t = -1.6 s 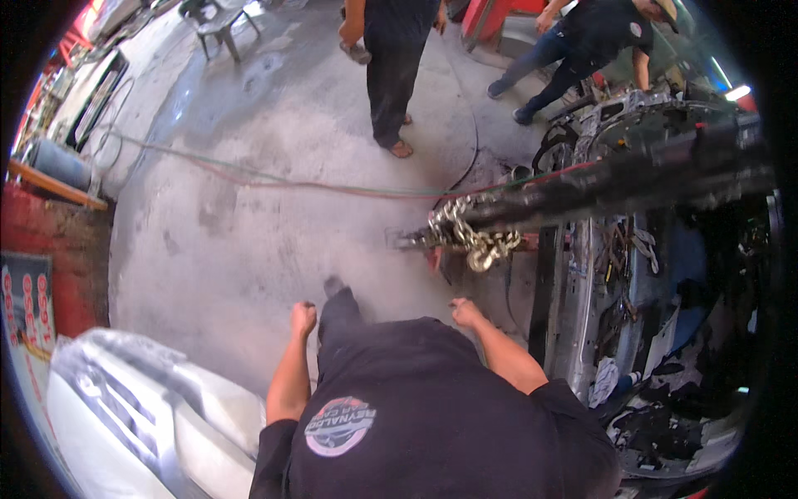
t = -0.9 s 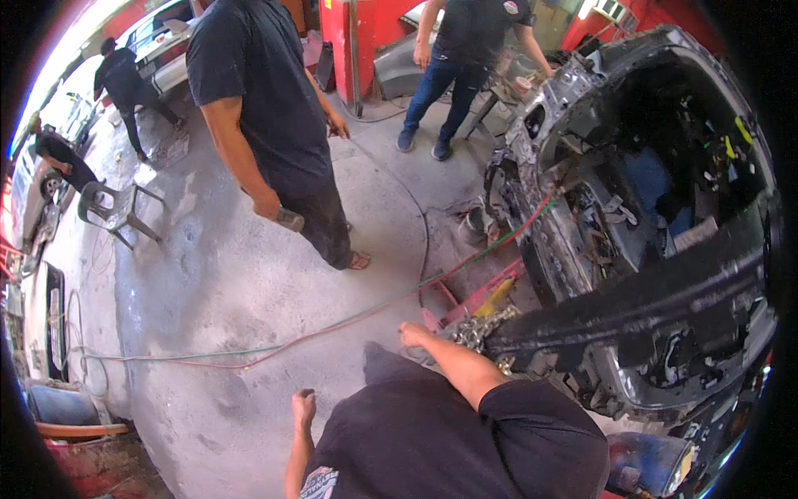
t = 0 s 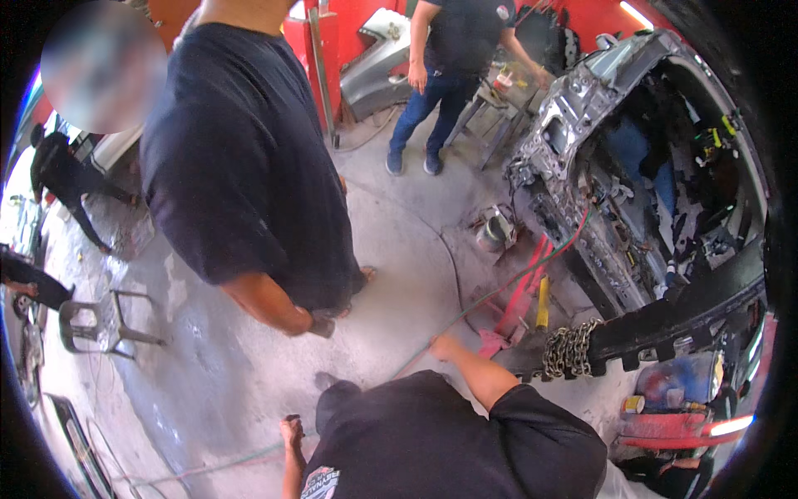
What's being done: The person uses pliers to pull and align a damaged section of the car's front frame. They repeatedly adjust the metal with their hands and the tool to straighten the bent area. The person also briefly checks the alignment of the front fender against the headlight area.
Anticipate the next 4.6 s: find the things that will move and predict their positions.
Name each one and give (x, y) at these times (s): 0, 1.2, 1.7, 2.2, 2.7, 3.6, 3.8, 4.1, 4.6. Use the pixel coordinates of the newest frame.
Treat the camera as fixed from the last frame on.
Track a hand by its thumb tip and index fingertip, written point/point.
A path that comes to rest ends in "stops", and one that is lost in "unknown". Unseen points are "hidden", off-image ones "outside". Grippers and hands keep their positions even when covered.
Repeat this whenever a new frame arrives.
small dark pliers: hidden hidden (482, 309) (485, 243) (495, 291) (489, 287) (489, 264) (496, 234) (491, 225)
left hand: (300, 419)/(301, 415) (365, 288)/(367, 288) (364, 251)/(365, 255) (398, 179)/(401, 182) (417, 187)/(419, 192) (467, 177)/(463, 181) (471, 172)/(467, 176) (461, 173)/(457, 176) (455, 163)/(454, 168)
right hand: (436, 354)/(433, 352) (480, 290)/(476, 290) (478, 309)/(473, 309) (485, 244)/(481, 241) (488, 285)/(484, 285) (491, 282)/(488, 283) (486, 261)/(484, 260) (495, 233)/(493, 232) (490, 223)/(486, 223)

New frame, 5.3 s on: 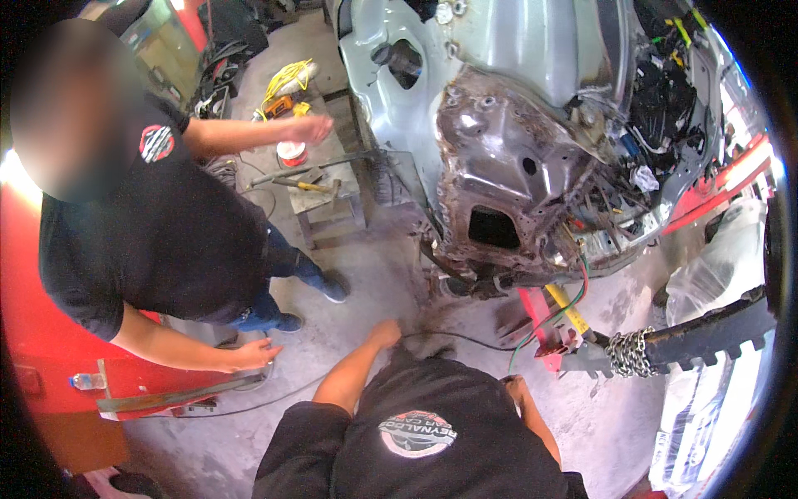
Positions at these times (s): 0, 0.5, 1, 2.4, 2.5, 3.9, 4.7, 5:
small dark pliers: (509, 382) (511, 378) (513, 377) (503, 388) (502, 386) (429, 418) (448, 413) (494, 387)
left hand: (397, 330)/(394, 332) (406, 337)/(403, 338) (415, 344)/(414, 343) outside outside (117, 273)/(134, 298) outside outside
right hand: (506, 384)/(499, 382) (510, 379)/(503, 377) (513, 378)/(506, 377) (502, 380)/(495, 380) (502, 379)/(495, 379) (435, 412)/(430, 408) (455, 407)/(452, 409) (500, 379)/(495, 378)

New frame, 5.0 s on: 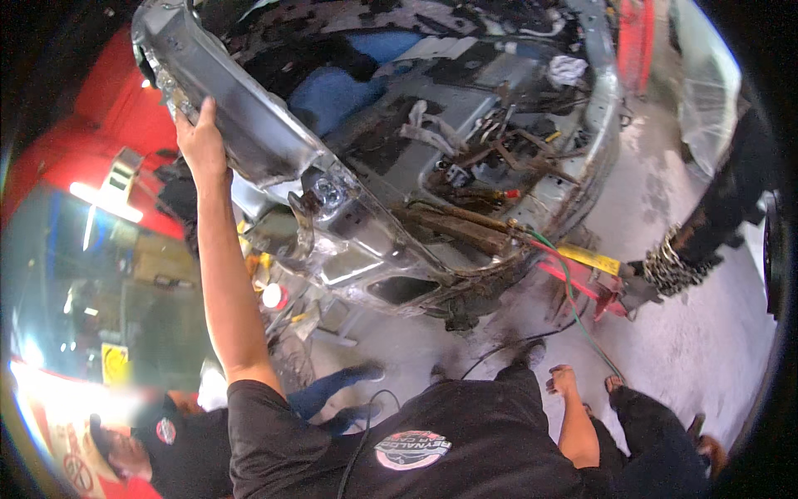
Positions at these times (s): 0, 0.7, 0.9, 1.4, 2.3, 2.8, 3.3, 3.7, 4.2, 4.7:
small dark pliers: (551, 384) (564, 373) (572, 359) (566, 362) (554, 369) (557, 372) (557, 374) (557, 378) (555, 392) (552, 391)
left hand: (209, 96)/(196, 92) (213, 106)/(193, 100) (214, 118)/(196, 110) (223, 121)/(199, 106) (217, 114)/(195, 104) (210, 116)/(192, 108) (215, 115)/(190, 108) (216, 114)/(193, 108) (208, 116)/(189, 110) (224, 105)/(207, 94)
right hand: (553, 374)/(548, 375) (562, 358)/(556, 362) (568, 349)/(563, 353) (559, 359)/(560, 359) (554, 366)/(549, 367) (558, 368)/(549, 367) (559, 369)/(550, 369) (557, 373)/(548, 373) (555, 382)/(546, 384) (552, 385)/(544, 383)

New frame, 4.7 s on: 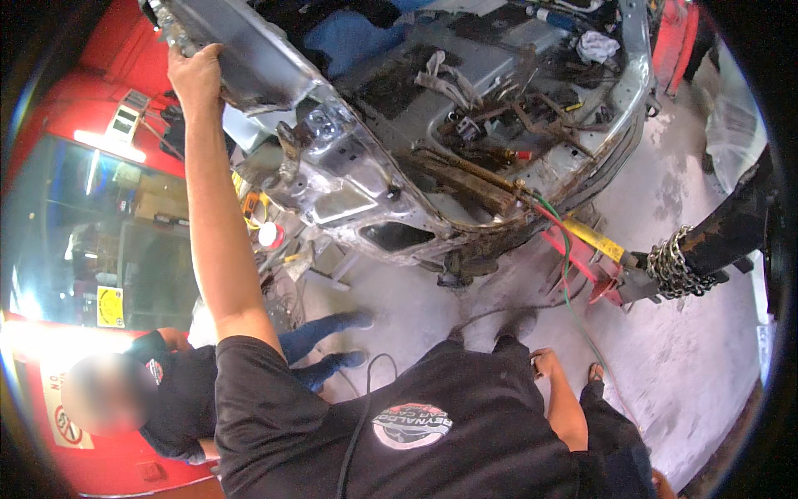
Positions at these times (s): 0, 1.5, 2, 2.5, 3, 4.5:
left hand: (218, 42)/(203, 33) (240, 29)/(212, 20) (231, 37)/(208, 24) (222, 43)/(202, 31) (228, 39)/(208, 27) (214, 50)/(193, 32)
right hand: (536, 360)/(529, 357) (512, 353)/(509, 342) (352, 118)/(319, 99) (458, 62)/(395, 56) (514, 89)/(468, 77) (571, 422)/(575, 416)

